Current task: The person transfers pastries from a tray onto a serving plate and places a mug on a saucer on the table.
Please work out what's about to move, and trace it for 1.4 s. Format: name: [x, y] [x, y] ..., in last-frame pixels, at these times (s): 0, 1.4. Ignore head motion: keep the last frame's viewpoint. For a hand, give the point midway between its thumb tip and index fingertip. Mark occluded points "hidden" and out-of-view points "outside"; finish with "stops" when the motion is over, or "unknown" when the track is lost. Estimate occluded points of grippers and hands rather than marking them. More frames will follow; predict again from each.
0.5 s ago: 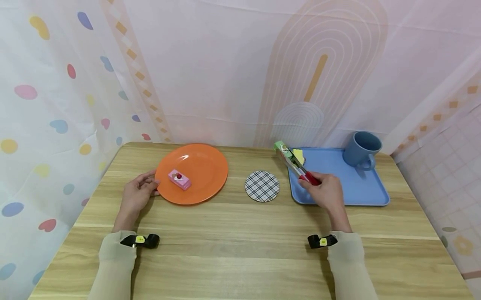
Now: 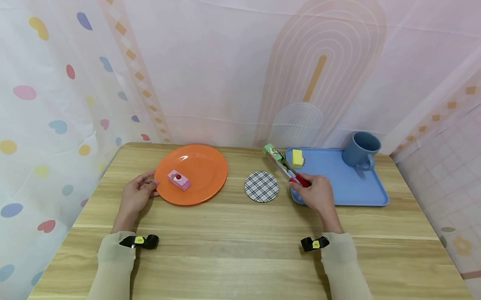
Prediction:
metal tongs with red handles: [290, 172] [271, 177]
green cake slice: [272, 152] [252, 157]
right hand: [283, 178] [263, 183]

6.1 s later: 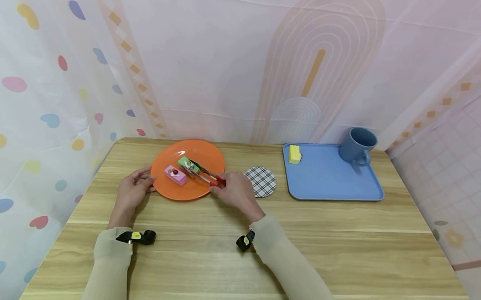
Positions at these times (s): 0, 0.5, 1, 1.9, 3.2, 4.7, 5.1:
metal tongs with red handles: [207, 177] [206, 177] [207, 177] [216, 179] [236, 176] [257, 173] [266, 173]
right hand: [202, 184] [202, 187] [203, 189] [211, 186] [228, 186] [249, 181] [257, 179]

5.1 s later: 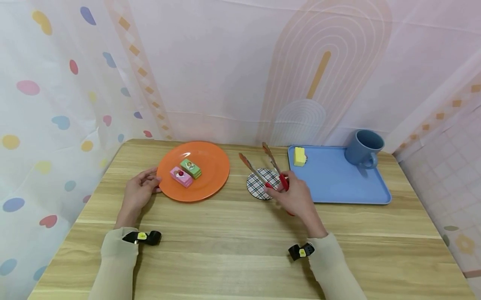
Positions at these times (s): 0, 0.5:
metal tongs with red handles: [271, 175] [280, 174]
right hand: [261, 181] [271, 180]

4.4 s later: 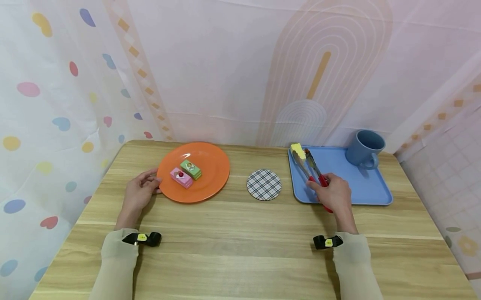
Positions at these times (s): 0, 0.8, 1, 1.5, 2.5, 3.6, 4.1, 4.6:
metal tongs with red handles: [313, 173] [309, 172] [307, 172] [299, 173] [287, 174] [271, 178] [263, 179] [256, 178]
yellow cake slice: [298, 151] [292, 150] [290, 150] [280, 150] [267, 152] [251, 158] [243, 159] [235, 160]
right hand: [303, 179] [298, 178] [297, 178] [289, 179] [277, 182] [262, 187] [256, 189] [249, 188]

